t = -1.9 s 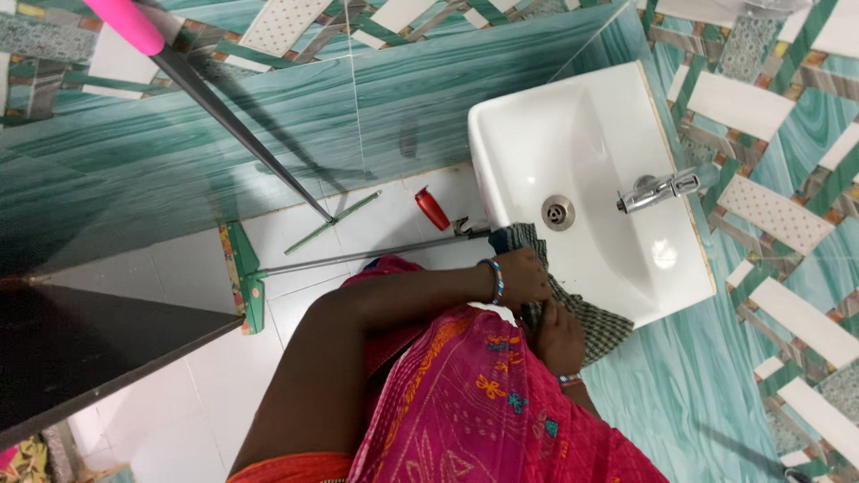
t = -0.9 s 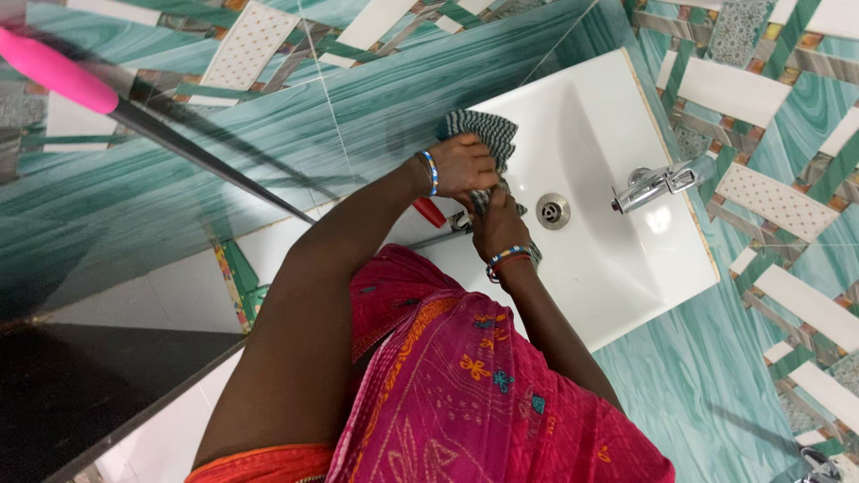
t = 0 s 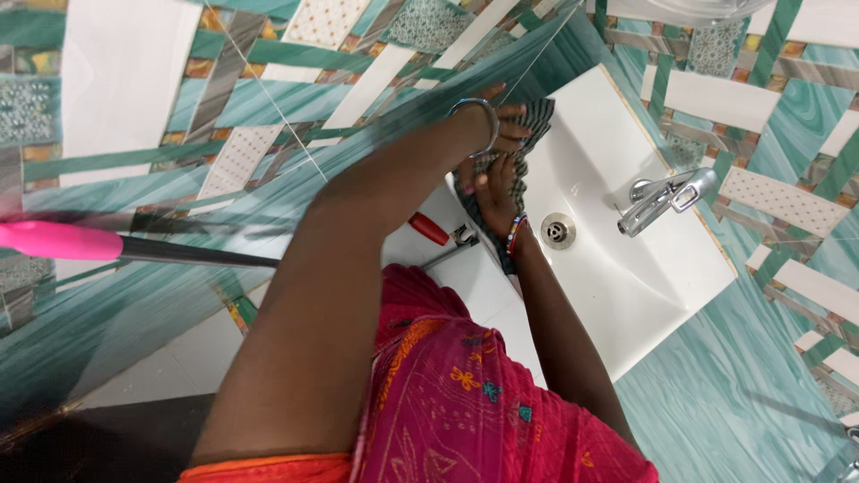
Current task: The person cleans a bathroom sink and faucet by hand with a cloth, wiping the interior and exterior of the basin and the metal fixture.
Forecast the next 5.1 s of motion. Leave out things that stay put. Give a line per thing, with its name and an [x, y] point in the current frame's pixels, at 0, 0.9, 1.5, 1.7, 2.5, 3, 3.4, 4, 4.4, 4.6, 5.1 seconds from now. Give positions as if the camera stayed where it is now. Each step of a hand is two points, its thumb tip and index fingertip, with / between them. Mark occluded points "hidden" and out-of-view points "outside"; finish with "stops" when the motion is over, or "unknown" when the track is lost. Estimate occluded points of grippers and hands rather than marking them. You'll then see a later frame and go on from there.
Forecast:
dark green checked cloth: [507, 168] [527, 173] [539, 253] [546, 284] [567, 336] [558, 367] [581, 347] [644, 338] [713, 327] [690, 297] [660, 277]
left hand: [461, 195]/[513, 147] [506, 175]/[532, 142] [530, 269]/[541, 228] [538, 295]/[548, 253] [554, 362]/[565, 328] [546, 415]/[549, 385] [574, 381]/[581, 343] [642, 342]/[632, 335] [720, 320]/[740, 311] [691, 298]/[713, 283] [618, 284]/[647, 254]
right hand: [477, 182]/[501, 159] [500, 196]/[525, 169] [532, 277]/[553, 256] [543, 305]/[563, 280] [575, 375]/[589, 353] [561, 413]/[569, 399] [599, 381]/[612, 363] [670, 348]/[677, 336] [744, 331]/[747, 324] [724, 313]/[729, 306] [632, 277]/[661, 254]

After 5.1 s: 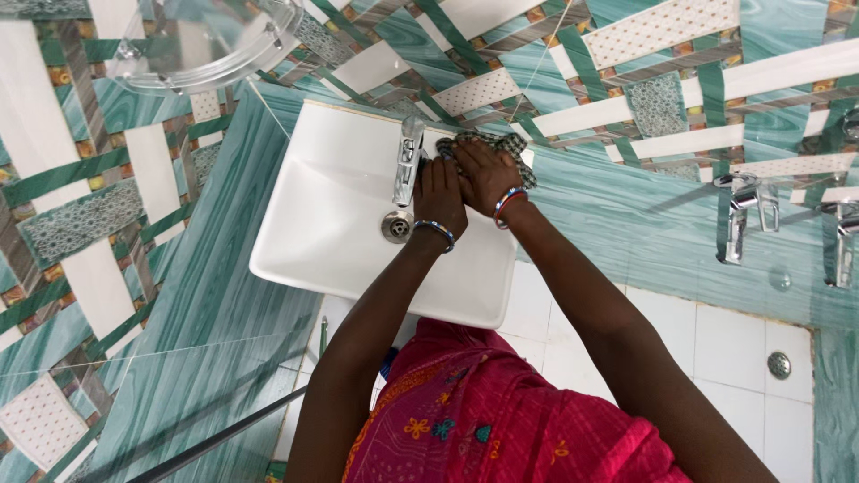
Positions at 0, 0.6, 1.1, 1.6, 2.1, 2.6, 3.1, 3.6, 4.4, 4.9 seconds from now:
dark green checked cloth: [476, 158] [511, 173] [514, 242] [508, 308] [464, 317] [371, 311] [460, 288] [486, 290] [466, 281] [355, 261]
left hand: [459, 193]/[449, 156] [508, 212]/[515, 172] [509, 271]/[513, 244] [500, 325]/[505, 306] [452, 333]/[457, 314] [351, 304]/[354, 291] [424, 284]/[433, 270] [491, 289]/[483, 272] [493, 358]/[481, 293] [386, 327]/[371, 266]
right hand: [462, 178]/[461, 144] [514, 195]/[524, 164] [514, 267]/[517, 238] [503, 324]/[508, 300] [452, 350]/[480, 305] [371, 329]/[379, 275] [462, 308]/[466, 271] [504, 296]/[506, 286] [480, 331]/[490, 297] [373, 312]/[374, 270]

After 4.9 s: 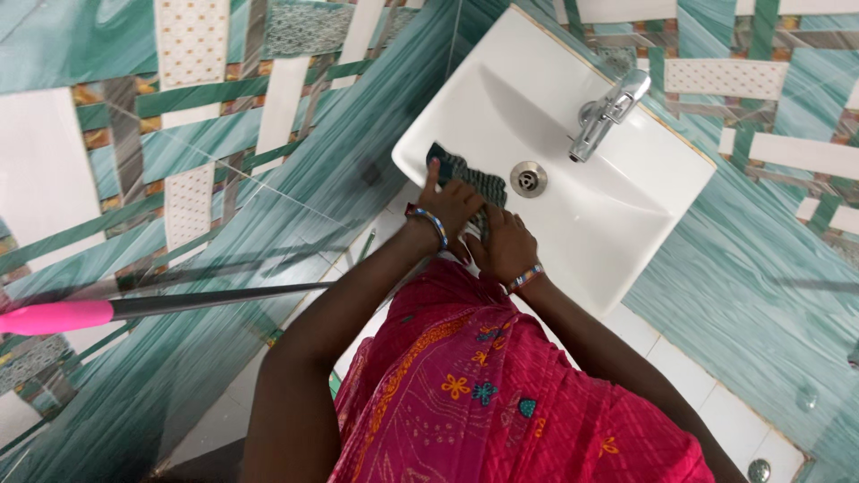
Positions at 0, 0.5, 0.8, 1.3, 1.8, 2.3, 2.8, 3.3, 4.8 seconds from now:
dark green checked cloth: [472, 185] [438, 152] [420, 171] [426, 172] [487, 232] [530, 279] [563, 294] [596, 196] [564, 273]
left hand: [464, 260]/[478, 198] [432, 217]/[426, 153] [428, 212]/[403, 147] [467, 223]/[419, 166] [517, 285]/[474, 230] [571, 353]/[535, 272] [590, 325]/[559, 298] [594, 229]/[600, 196] [554, 291]/[564, 282]
right hand: [468, 239]/[489, 202] [426, 194]/[430, 149] [436, 186]/[416, 149] [456, 220]/[431, 173] [510, 282]/[491, 237] [553, 322]/[558, 284] [606, 299]/[590, 272] [635, 228]/[619, 203] [551, 309]/[576, 297]

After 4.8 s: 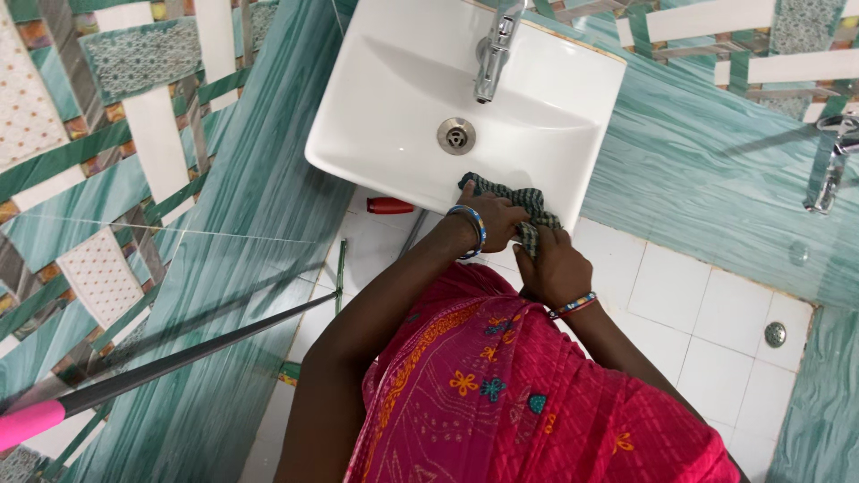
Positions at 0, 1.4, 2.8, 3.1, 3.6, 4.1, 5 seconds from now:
dark green checked cloth: [518, 209] [387, 79] [343, 147] [400, 176] [508, 207] [537, 123] [489, 116]
left hand: [513, 231]/[523, 217] [376, 91]/[386, 51] [357, 176]/[345, 149] [413, 205]/[400, 173] [501, 239]/[496, 211] [511, 166]/[526, 130] [467, 146]/[481, 122]
right hand: [515, 249]/[537, 228] [379, 111]/[392, 59] [370, 176]/[354, 145] [423, 202]/[406, 172] [513, 239]/[501, 211] [528, 178]/[535, 142] [465, 170]/[489, 127]

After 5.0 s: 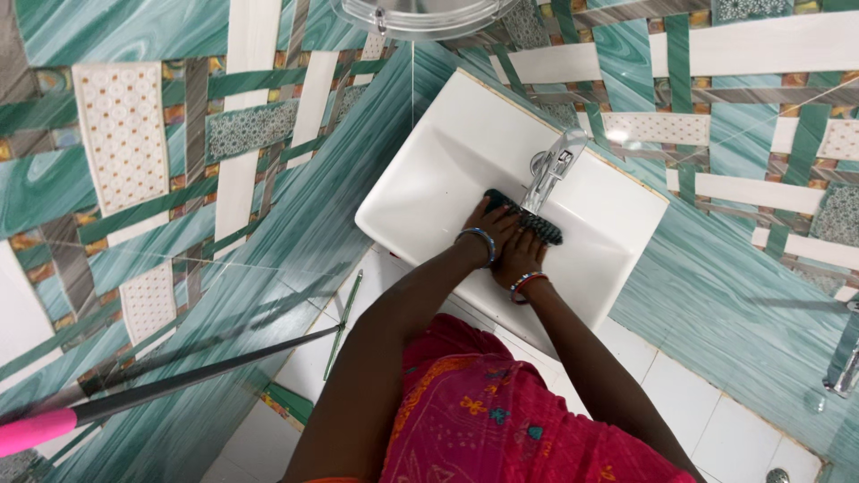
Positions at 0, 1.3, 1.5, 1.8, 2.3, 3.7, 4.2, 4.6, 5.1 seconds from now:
dark green checked cloth: [523, 221] [411, 198] [425, 221] [499, 262] [516, 238] [571, 263] [502, 234] [443, 179] [434, 154]
left hand: [499, 246]/[516, 226] [427, 240]/[413, 219] [452, 261]/[434, 248] [497, 297]/[493, 280] [478, 241]/[476, 216] [568, 261]/[579, 244] [520, 222]/[514, 214] [453, 162]/[449, 156] [427, 133]/[437, 122]
right hand: [490, 262]/[520, 229] [426, 249]/[417, 222] [450, 265]/[439, 242] [509, 300]/[506, 282] [497, 240]/[491, 221] [574, 276]/[591, 256] [505, 247]/[529, 219] [448, 187]/[464, 159] [447, 164]/[448, 131]

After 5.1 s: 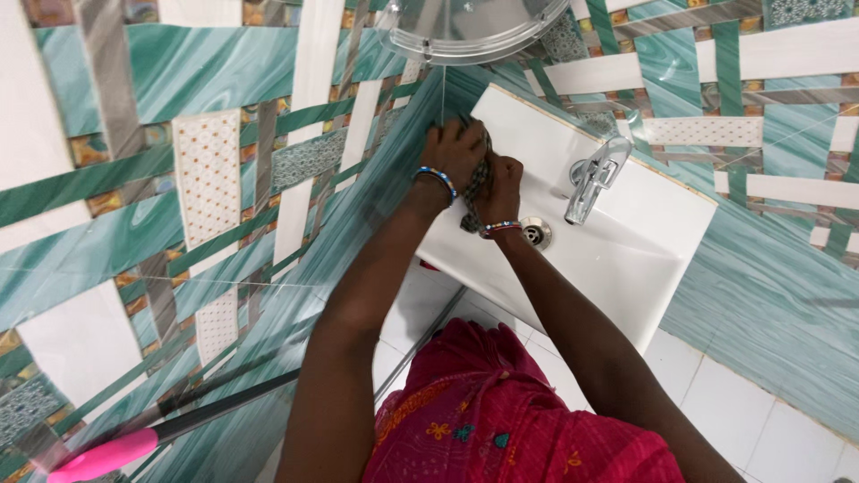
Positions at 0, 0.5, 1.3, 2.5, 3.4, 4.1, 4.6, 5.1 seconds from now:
dark green checked cloth: [475, 174] [451, 191] [454, 272] [556, 337] [626, 373] [639, 270] [617, 281] [609, 356]
left hand: [469, 154]/[477, 143] [446, 205]/[451, 196] [459, 291]/[451, 271] [562, 358]/[556, 338] [649, 395]/[659, 386] [617, 282]/[640, 259] [604, 292]/[621, 266] [611, 374]/[620, 352]
right hand: [487, 183]/[488, 151] [473, 226]/[457, 199] [479, 289]/[459, 264] [587, 373]/[569, 342] [662, 410]/[657, 404] [659, 296]/[654, 273] [627, 301]/[634, 283] [626, 385]/[634, 367]

